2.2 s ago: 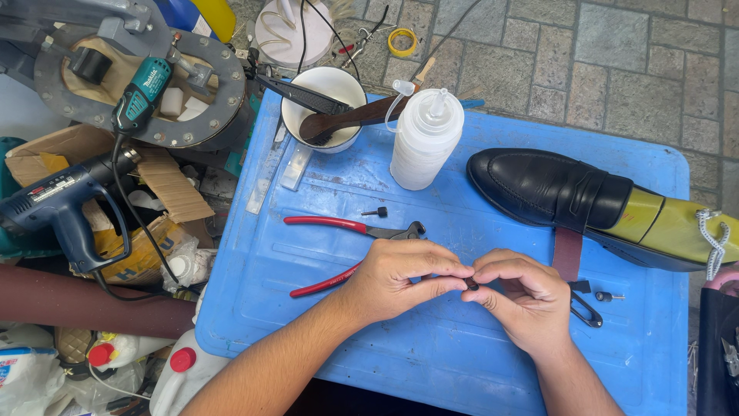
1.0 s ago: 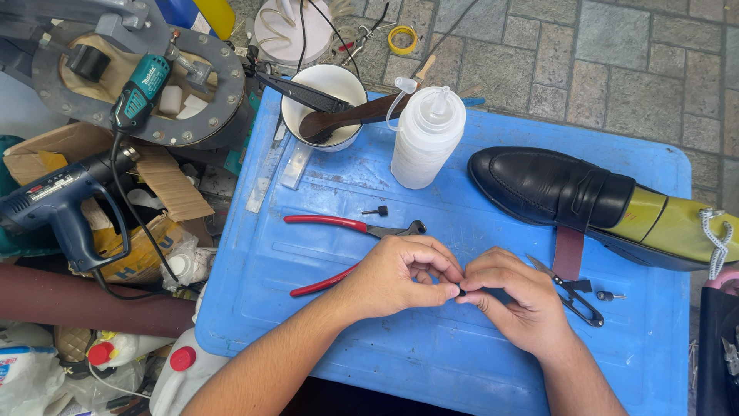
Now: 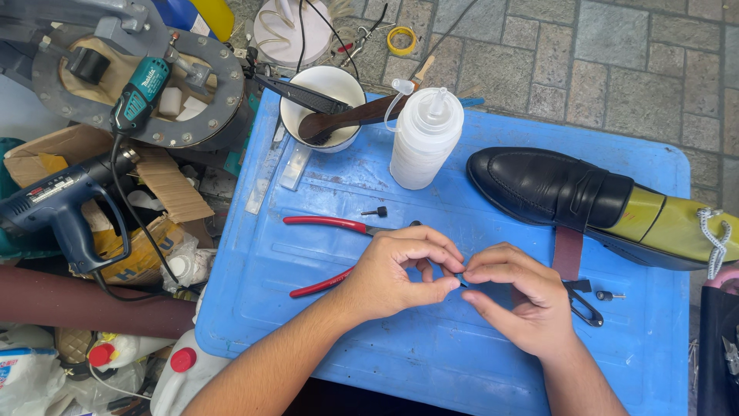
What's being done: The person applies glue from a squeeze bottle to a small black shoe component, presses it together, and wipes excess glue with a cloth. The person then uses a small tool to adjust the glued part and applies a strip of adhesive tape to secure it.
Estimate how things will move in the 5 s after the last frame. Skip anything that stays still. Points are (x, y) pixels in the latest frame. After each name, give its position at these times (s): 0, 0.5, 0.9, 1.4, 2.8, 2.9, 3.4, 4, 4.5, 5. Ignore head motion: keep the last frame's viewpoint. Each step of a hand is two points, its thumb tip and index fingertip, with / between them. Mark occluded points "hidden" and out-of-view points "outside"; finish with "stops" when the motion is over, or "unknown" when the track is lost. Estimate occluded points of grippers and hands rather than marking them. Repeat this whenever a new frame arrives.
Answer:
small black and blue heel spacer: (462, 281) (464, 277) (460, 278) (452, 269) (465, 275) (465, 275) (464, 277) (460, 266) (467, 257) (471, 275)
left hand: (453, 288)/(459, 269) (456, 285)/(461, 268) (458, 289)/(466, 268) (457, 281)/(465, 261) (456, 276)/(460, 267) (456, 277)/(458, 268) (456, 277)/(457, 268) (457, 270)/(453, 262) (459, 267)/(460, 258) (465, 288)/(472, 264)
right hand: (467, 298)/(470, 279) (473, 285)/(482, 259) (473, 281)/(487, 253) (477, 273)/(478, 250) (466, 285)/(472, 266) (465, 285)/(471, 268) (463, 286)/(468, 271) (460, 285)/(463, 273) (477, 272)/(472, 260) (476, 276)/(471, 275)

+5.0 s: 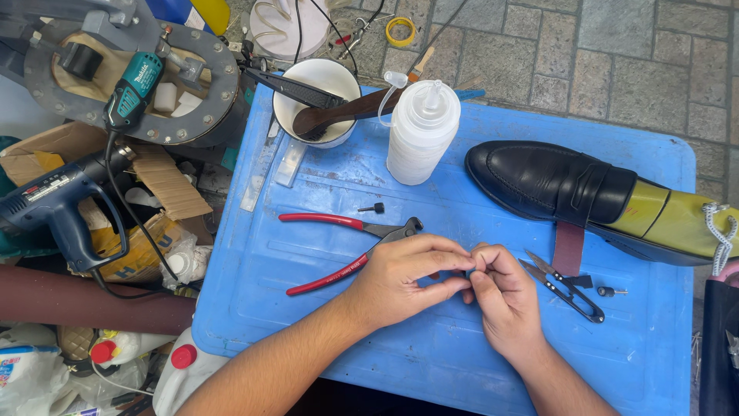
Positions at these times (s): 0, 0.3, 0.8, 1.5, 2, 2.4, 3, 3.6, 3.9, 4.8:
left hand: (463, 287)/(469, 262) (457, 277)/(467, 257) (460, 280)/(468, 260) (466, 288)/(473, 264) (460, 279)/(468, 258) (462, 281)/(469, 261) (455, 271)/(463, 252) (458, 274)/(460, 255) (456, 274)/(460, 257) (462, 278)/(457, 259)
right hand: (474, 274)/(469, 272) (476, 269)/(471, 264) (474, 269)/(464, 263) (474, 273)/(464, 273) (477, 267)/(469, 262) (477, 269)/(469, 263) (486, 263)/(479, 264) (474, 271)/(472, 257) (470, 272)/(472, 262) (474, 276)/(475, 262)

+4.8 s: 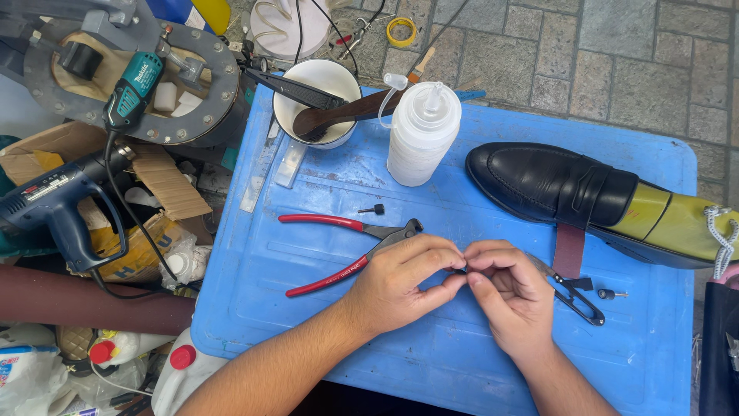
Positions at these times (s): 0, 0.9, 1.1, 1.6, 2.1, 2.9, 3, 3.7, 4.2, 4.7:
black heel tip with metal pin: (610, 294) (610, 294) (610, 294) (610, 294) (624, 293) (472, 262) (471, 262) (468, 262) stops
left hand: (462, 281)/(457, 262) (460, 284)/(457, 261) (457, 274)/(461, 255) (455, 275)/(460, 258) (447, 268)/(451, 255) stops
right hand: (474, 279)/(475, 264) (469, 278)/(472, 260) (469, 280)/(473, 260) (486, 285)/(488, 272) (621, 308)/(632, 289) (472, 278)/(479, 258) (473, 279)/(478, 259) (474, 281)/(476, 257) (465, 275)/(472, 254) (461, 274)/(467, 254)

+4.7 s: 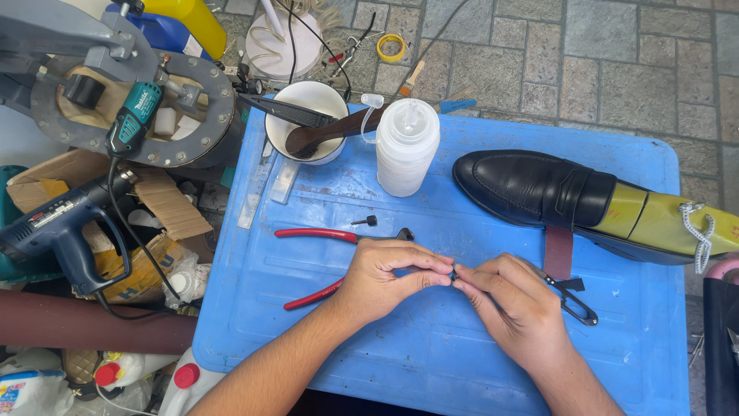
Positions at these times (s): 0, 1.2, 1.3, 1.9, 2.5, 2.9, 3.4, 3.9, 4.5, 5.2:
left hand: (445, 280)/(447, 267) (442, 274)/(446, 263) (444, 274)/(449, 263) (448, 273)/(449, 263) (451, 280)/(454, 263) (453, 282)/(453, 269) (457, 287)/(460, 277) (459, 278)/(460, 255) (455, 283)/(455, 257) (451, 275)/(454, 259)
right hand: (456, 288)/(461, 268) (461, 279)/(464, 266) (461, 276)/(464, 265) (459, 275)/(463, 265) (465, 281)/(464, 268) (467, 286)/(464, 272) (474, 281)/(465, 275) (477, 272)/(474, 260) (479, 277)/(476, 261) (473, 284)/(474, 264)

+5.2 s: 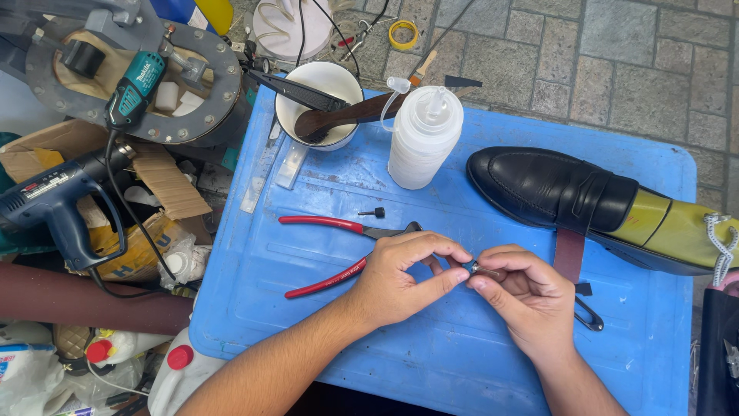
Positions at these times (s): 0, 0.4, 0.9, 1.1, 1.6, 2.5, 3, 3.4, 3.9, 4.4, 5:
small black and blue heel spacer: (470, 267) (469, 268) (463, 273) (457, 278) (460, 270) (467, 255) (334, 162) (337, 156) (427, 221) (437, 227) (439, 228)
black heel tip with metal pin: (473, 268) (473, 268) (468, 274) (462, 278) (465, 270) (469, 255) (341, 159) (345, 154) (432, 221) (441, 225) (441, 225)
white glue squeeze bottle: (424, 139) (424, 139) (424, 139) (424, 139) (424, 139) (424, 139) (424, 139) (432, 134) (603, 217) (594, 236) (594, 235)
left hand: (461, 274)/(465, 257) (459, 277)/(464, 261) (456, 276)/(452, 267) (451, 280)/(446, 271) (457, 283)/(459, 269) (462, 268)/(464, 242) (331, 162)/(330, 153) (336, 162)/(335, 147) (429, 233)/(424, 218) (441, 239)/(434, 224) (443, 240)/(435, 224)
right hand: (481, 284)/(484, 264) (479, 282)/(481, 262) (467, 284)/(472, 267) (460, 285)/(467, 271) (466, 284)/(471, 273) (482, 259)/(481, 241) (488, 153)/(388, 167) (462, 134)/(406, 120) (588, 241)/(600, 178) (556, 264)/(591, 204) (558, 262)/(586, 206)

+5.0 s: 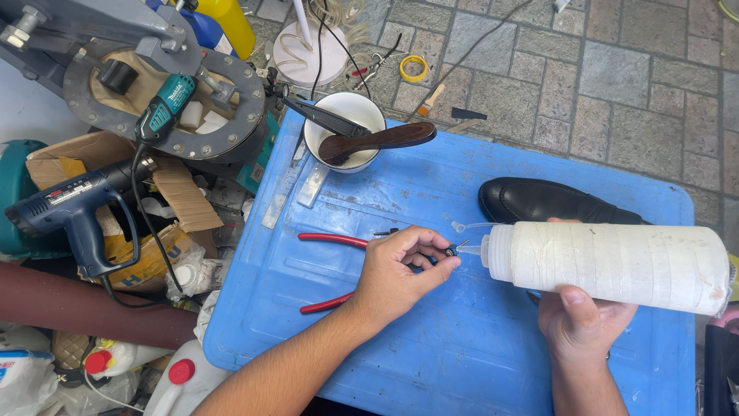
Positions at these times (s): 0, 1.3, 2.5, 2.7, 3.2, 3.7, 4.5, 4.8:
small black and blue heel spacer: (451, 251) (450, 251) (450, 252) (450, 250) (444, 242) (327, 181) (374, 195) (397, 212)
black heel tip with metal pin: (454, 248) (452, 250) (453, 249) (452, 248) (447, 240) (334, 185) (378, 199) (402, 218)
white glue squeeze bottle: (604, 263) (602, 263) (600, 264) (600, 262) (597, 253) (536, 215) (467, 158) (459, 162)
left hand: (455, 263)/(448, 247) (456, 265)/(448, 247) (454, 264)/(446, 249) (455, 261)/(446, 247) (446, 254)/(440, 238) (324, 192)/(314, 173) (372, 201)/(373, 180) (395, 218)/(396, 200)
right hand: (569, 288)/(594, 236) (565, 282)/(596, 241) (564, 278)/(597, 248) (565, 277)/(596, 245) (560, 267)/(594, 239) (528, 224)/(530, 194) (503, 167)/(464, 146) (502, 210)/(437, 213)

